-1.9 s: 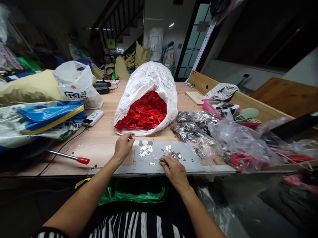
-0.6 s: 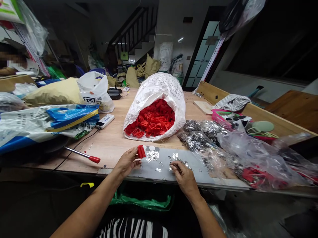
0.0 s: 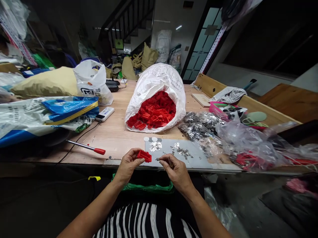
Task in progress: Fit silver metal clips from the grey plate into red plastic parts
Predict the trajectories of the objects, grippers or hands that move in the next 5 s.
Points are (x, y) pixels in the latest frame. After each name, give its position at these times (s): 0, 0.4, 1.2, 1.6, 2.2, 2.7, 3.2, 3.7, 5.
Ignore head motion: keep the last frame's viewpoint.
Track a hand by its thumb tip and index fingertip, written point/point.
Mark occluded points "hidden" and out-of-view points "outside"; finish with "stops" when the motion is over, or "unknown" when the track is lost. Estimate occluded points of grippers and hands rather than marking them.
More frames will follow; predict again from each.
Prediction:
red plastic part: (145, 156) (145, 162) (148, 168) (148, 169) (151, 178) (155, 184) (147, 168) stops
small yellow-handled screwdriver: (164, 159) (158, 165) (159, 168) (164, 167) (164, 170) (168, 180) (163, 154) (153, 148) (157, 170)
silver metal clip: (158, 159) (150, 164) hidden hidden hidden hidden hidden hidden hidden
left hand: (145, 158)/(142, 151) (145, 167)/(145, 158) (149, 172)/(149, 162) (148, 172)/(148, 163) (147, 180)/(154, 172) (155, 188)/(156, 180) (148, 170)/(144, 164) (145, 168)/(142, 162) (147, 169)/(146, 158)
right hand: (162, 160)/(160, 161) (153, 165)/(152, 166) (156, 168)/(154, 170) (159, 167)/(157, 165) (155, 176)/(158, 171) (162, 189)/(158, 181) (161, 154)/(159, 153) (152, 149)/(150, 148) (153, 173)/(152, 170)

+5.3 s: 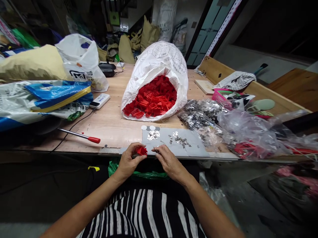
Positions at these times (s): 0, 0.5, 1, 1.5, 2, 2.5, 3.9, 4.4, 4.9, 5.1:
small yellow-handled screwdriver: (156, 151) (153, 153) (152, 153) (151, 153) (150, 152) (157, 151) (164, 147) (163, 146) (165, 146) (167, 147)
left hand: (146, 156)/(144, 146) (147, 153)/(149, 144) (147, 153)/(148, 145) (147, 154)/(148, 146) (148, 153)/(148, 146) (144, 146)/(142, 146) (150, 173)/(151, 166) (157, 144)/(156, 146) (159, 144)/(155, 147) (157, 140)/(155, 142)
right hand: (156, 154)/(151, 151) (153, 155)/(149, 153) (154, 155)/(150, 153) (154, 154)/(150, 154) (152, 153)/(149, 154) (158, 155)/(153, 147) (163, 149)/(161, 146) stops

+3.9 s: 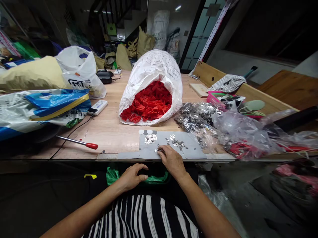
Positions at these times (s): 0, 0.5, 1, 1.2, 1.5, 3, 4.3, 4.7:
red plastic part: hidden hidden hidden hidden (137, 119) (150, 155) (150, 157) (153, 160)
left hand: (148, 177)/(149, 170) (154, 148)/(153, 150) (155, 148)/(152, 151) (154, 143)/(151, 146) (139, 121)/(138, 116) (150, 157)/(152, 153) (151, 160)/(151, 154) (153, 162)/(155, 158)
right hand: (160, 152)/(158, 150) (159, 150)/(158, 151) (158, 150)/(157, 152) (159, 150)/(159, 152) (159, 151)/(159, 153) (158, 156)/(155, 157) (159, 155)/(160, 159) (157, 158)/(160, 158)

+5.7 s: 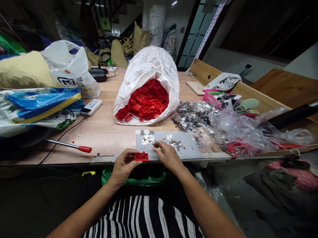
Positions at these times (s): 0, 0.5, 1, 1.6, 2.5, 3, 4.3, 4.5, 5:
red plastic part: (142, 157) (137, 154) (139, 152) (143, 152) stops
small yellow-handled screwdriver: (157, 146) (153, 140) (157, 143) (154, 152) (147, 161) (143, 159) (150, 156) stops
left hand: (141, 161)/(139, 153) (138, 158)/(138, 150) (138, 151)/(139, 143) (145, 151)/(143, 142) (148, 152)/(147, 144) (147, 152)/(146, 144) (143, 156)/(145, 148) stops
right hand: (153, 149)/(153, 148) (152, 142)/(153, 142) (153, 145)/(153, 145) (152, 153)/(149, 154) (152, 162)/(144, 164) (149, 162)/(143, 163) (152, 157)/(148, 156) stops

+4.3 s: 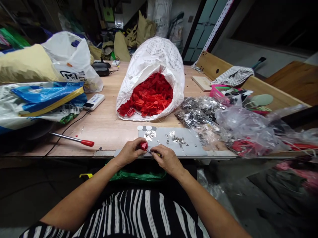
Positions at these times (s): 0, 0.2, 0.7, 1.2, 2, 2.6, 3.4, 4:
red plastic part: (144, 145) (144, 146) (144, 147) (143, 151) (147, 157) hidden hidden hidden
red plastic part: hidden hidden hidden hidden hidden hidden (130, 112) (138, 119)
small yellow-handled screwdriver: (152, 152) (152, 152) (150, 151) (156, 156) (154, 156) (161, 141) (166, 142) (167, 142)
left hand: (145, 151)/(147, 144) (145, 151)/(149, 142) (145, 152)/(148, 143) (144, 148)/(143, 149) (145, 153)/(146, 153) (142, 172)/(147, 169) (133, 117)/(133, 111) (137, 122)/(138, 121)
right hand: (154, 153)/(150, 152) (153, 153)/(149, 152) (151, 153)/(148, 151) (157, 156)/(152, 145) (154, 158)/(148, 156) (160, 143)/(159, 140) (163, 142)/(163, 141) (163, 142)/(163, 141)

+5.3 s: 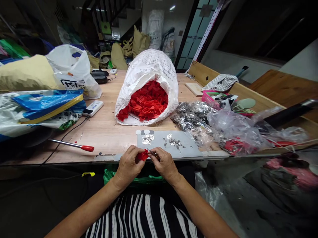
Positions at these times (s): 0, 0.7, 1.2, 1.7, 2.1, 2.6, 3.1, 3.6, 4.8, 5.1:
red plastic part: (143, 156) (144, 158) (145, 158) (147, 163) (149, 165) (142, 157) (140, 154) (143, 153) (144, 156) (144, 157)
small yellow-handled screwdriver: (154, 154) (155, 153) (159, 152) (157, 155) (157, 157) (153, 143) (152, 141) (154, 151) (152, 161) (153, 161)
left hand: (142, 158)/(146, 153) (144, 160)/(147, 155) (144, 160)/(147, 155) (144, 165)/(150, 159) (149, 168)/(152, 161) (144, 161)/(141, 154) (143, 157)/(141, 150) (145, 157)/(146, 146) stops
right hand: (151, 154)/(148, 155) (151, 155)/(149, 154) (154, 154)/(153, 153) (151, 159)/(154, 156) (152, 163)/(152, 157) (153, 145)/(152, 144) (152, 143)/(151, 143) (149, 153)/(151, 149) (150, 164)/(145, 163) (150, 164)/(146, 164)

